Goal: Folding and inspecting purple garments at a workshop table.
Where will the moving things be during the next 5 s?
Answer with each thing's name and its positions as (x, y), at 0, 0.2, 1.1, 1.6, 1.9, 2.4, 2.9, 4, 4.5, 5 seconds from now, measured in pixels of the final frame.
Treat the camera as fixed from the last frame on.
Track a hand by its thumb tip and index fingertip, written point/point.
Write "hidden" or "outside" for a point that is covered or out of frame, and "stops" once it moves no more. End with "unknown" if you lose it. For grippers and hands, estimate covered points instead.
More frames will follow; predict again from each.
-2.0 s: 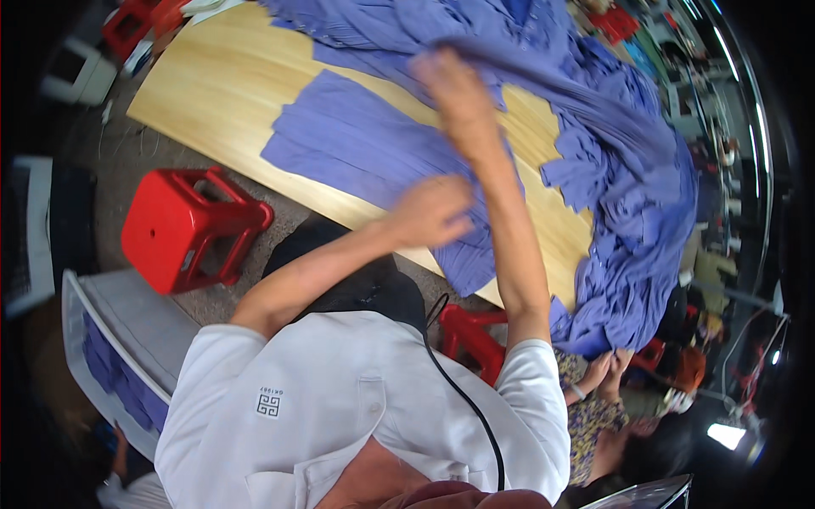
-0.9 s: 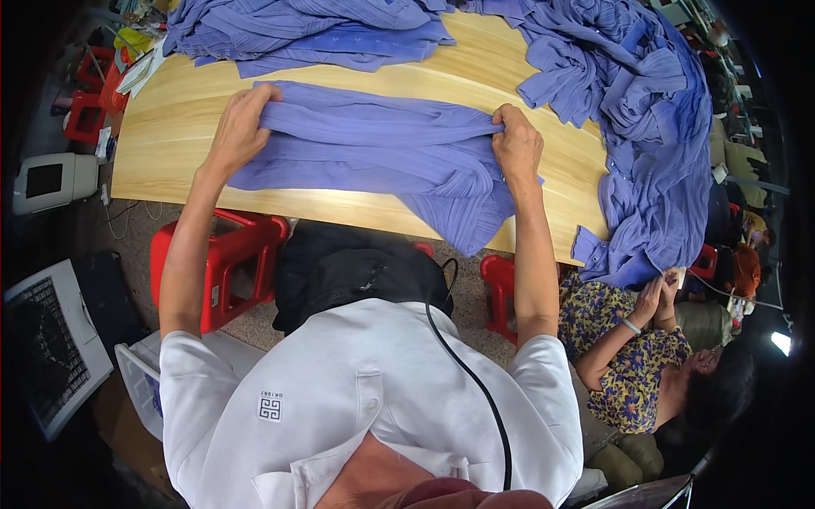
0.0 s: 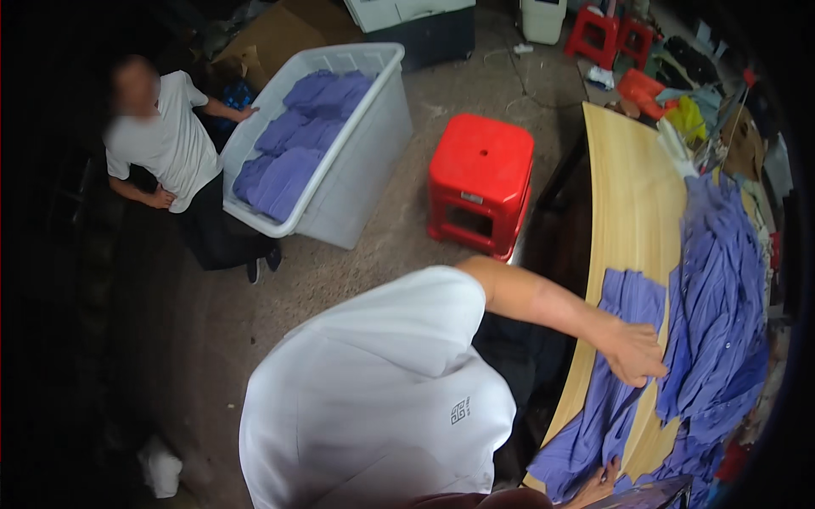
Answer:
light purple pleated shirt: (609, 388) (609, 394) (615, 372) (613, 371) (613, 372) (611, 380) (614, 350) (617, 410) (618, 383) (619, 395)
left hand: (637, 374)/(643, 364) (637, 382)/(641, 372) (656, 285)/(650, 287) (647, 272)/(646, 273) (650, 274)/(650, 280) (634, 297)/(643, 270) (621, 260)/(616, 236) (603, 401)/(632, 402) (609, 362)/(616, 331) (623, 396)/(637, 368)
right hand: (609, 463)/(616, 456) (596, 448)/(611, 441) (606, 444)/(609, 446) (605, 449)/(600, 457) (604, 453)/(608, 455) (580, 423)/(606, 429) (606, 378)/(637, 379) (618, 462)/(628, 439) (611, 390)/(636, 397) (627, 370)/(655, 372)

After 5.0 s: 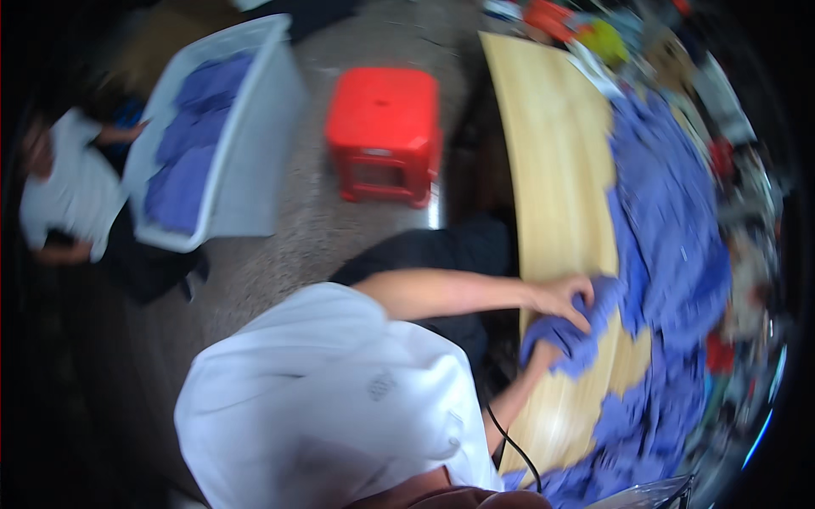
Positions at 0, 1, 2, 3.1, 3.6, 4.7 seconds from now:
light purple pleated shirt: (576, 328) (397, 133) (288, 211) (592, 245) (568, 258) (560, 263)
left hand: (580, 328)/(589, 298) (415, 151)/(445, 156) (281, 201)/(301, 191) (511, 195)/(527, 199) (543, 195)/(554, 185) (562, 283)/(591, 258)
right hand: (578, 302)/(609, 299) (360, 160)/(390, 114) (404, 163)/(382, 185) (595, 248)/(645, 251) (543, 247)/(583, 243) (563, 325)/(576, 325)

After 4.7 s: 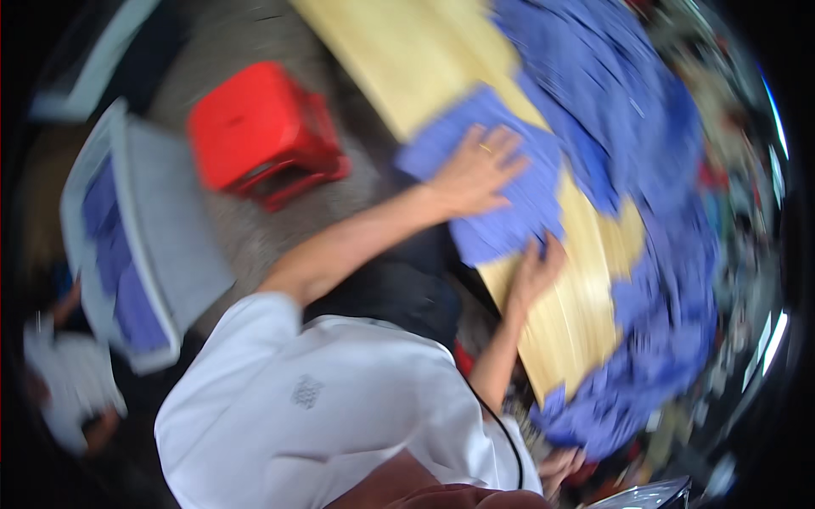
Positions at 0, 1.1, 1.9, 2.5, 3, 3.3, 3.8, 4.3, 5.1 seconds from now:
light purple pleated shirt: (497, 178) (496, 178) (491, 176) (496, 171) (498, 157) (471, 133) (455, 125) (449, 110) (417, 61)
left hand: (508, 201)/(528, 161) (511, 220)/(532, 215) (515, 237)/(537, 213) (490, 174)/(497, 132) (459, 142)/(457, 112) (419, 125)/(406, 128) (422, 131)/(420, 132) (422, 100)/(410, 98) (385, 52)/(374, 68)
right hand: (533, 239)/(547, 232) (522, 256)/(532, 250) (529, 234)/(538, 239) (512, 195)/(540, 175) (484, 163)/(517, 141) (468, 154)/(488, 115) (471, 139)/(493, 105) (469, 109)/(488, 84) (445, 46)/(463, 21)

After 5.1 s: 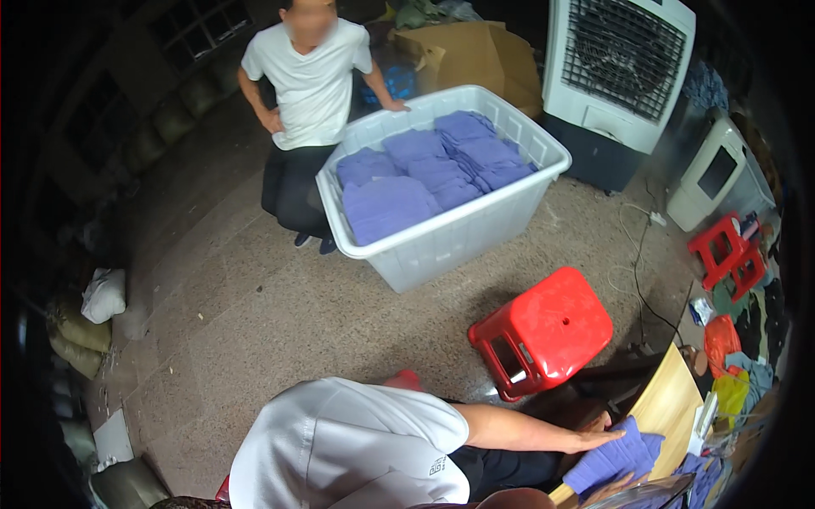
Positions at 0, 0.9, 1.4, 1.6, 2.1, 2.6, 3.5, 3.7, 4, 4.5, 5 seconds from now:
light purple pleated shirt: (616, 458) (642, 441) (655, 425) (662, 417) stops
left hand: (622, 433)/(607, 421) (616, 448)/(643, 421) (633, 434)/(657, 402) (637, 431)/(662, 399) (501, 407)/(523, 383) (632, 448)/(663, 419) (527, 334)/(538, 299) (407, 240)/(397, 224) (424, 224)/(421, 214) (464, 195)/(470, 176) (407, 180)/(409, 160)
right hand: (628, 467)/(649, 470) (635, 435)/(656, 437) (652, 418)/(670, 421) (654, 415)/(674, 416) (511, 508)/outside (518, 508)/outside outside outside unknown

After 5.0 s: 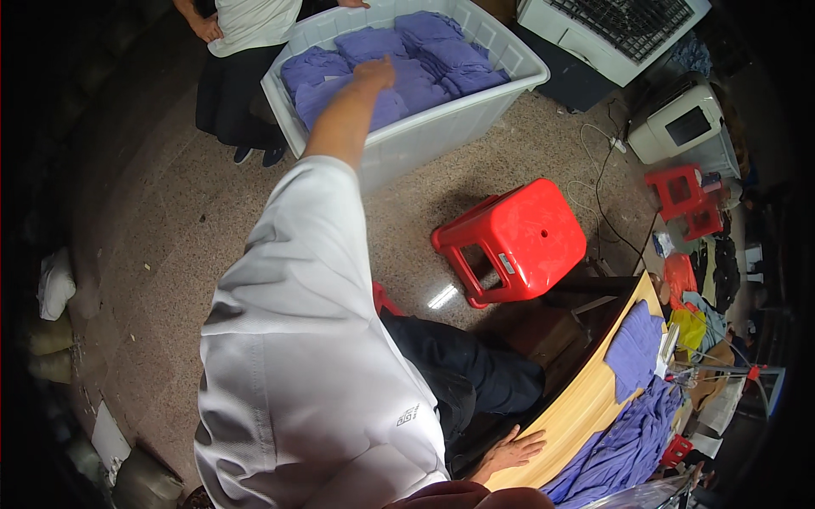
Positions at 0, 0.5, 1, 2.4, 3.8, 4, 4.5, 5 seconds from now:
darker purple pleated shirt: hidden hidden (557, 485) (549, 490) (570, 458) (581, 445) stops
left hand: (385, 77)/(386, 57) (461, 289)/(462, 289) (553, 420)/(564, 421) (543, 434)/(558, 427) (530, 423)/(552, 425) (542, 409)/(560, 408) (544, 226)/(584, 192) (494, 101)/(527, 66)
right hand: (518, 424)/(545, 432) (511, 414)/(540, 422) (508, 409)/(537, 419) outside (513, 474)/(552, 461) (535, 425)/(570, 409) (528, 309)/(575, 231) (573, 252)/(648, 139)

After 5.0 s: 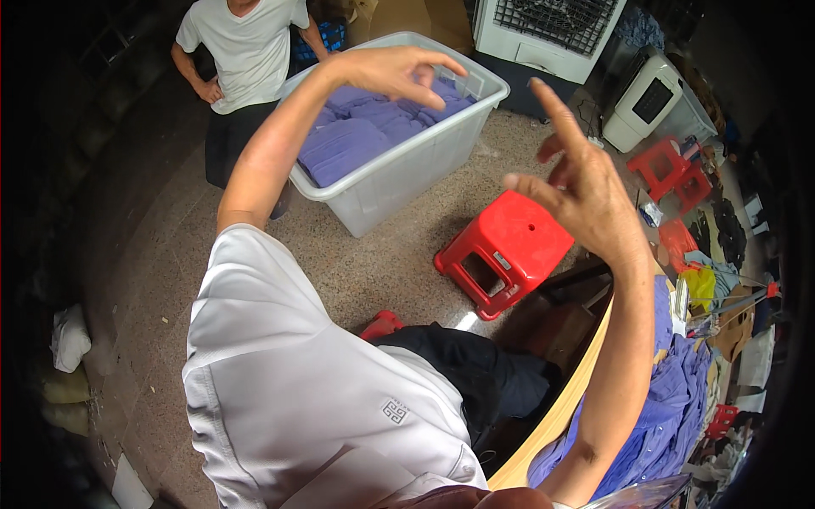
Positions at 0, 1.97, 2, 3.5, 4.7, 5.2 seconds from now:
darker purple pleated shirt: (605, 452) (605, 452) (605, 452) (605, 452) (605, 452) (638, 468)
left hand: (438, 105)/(461, 75) (498, 165)/(506, 181) (487, 163)/(496, 182) (358, 177)/(367, 199) (568, 386)/(588, 388) (567, 384)/(574, 382)
right hand: (511, 183)/(538, 84) (589, 226)/(567, 225) (581, 220)/(561, 220) (477, 239)/(468, 241) (516, 483)/(537, 504) outside

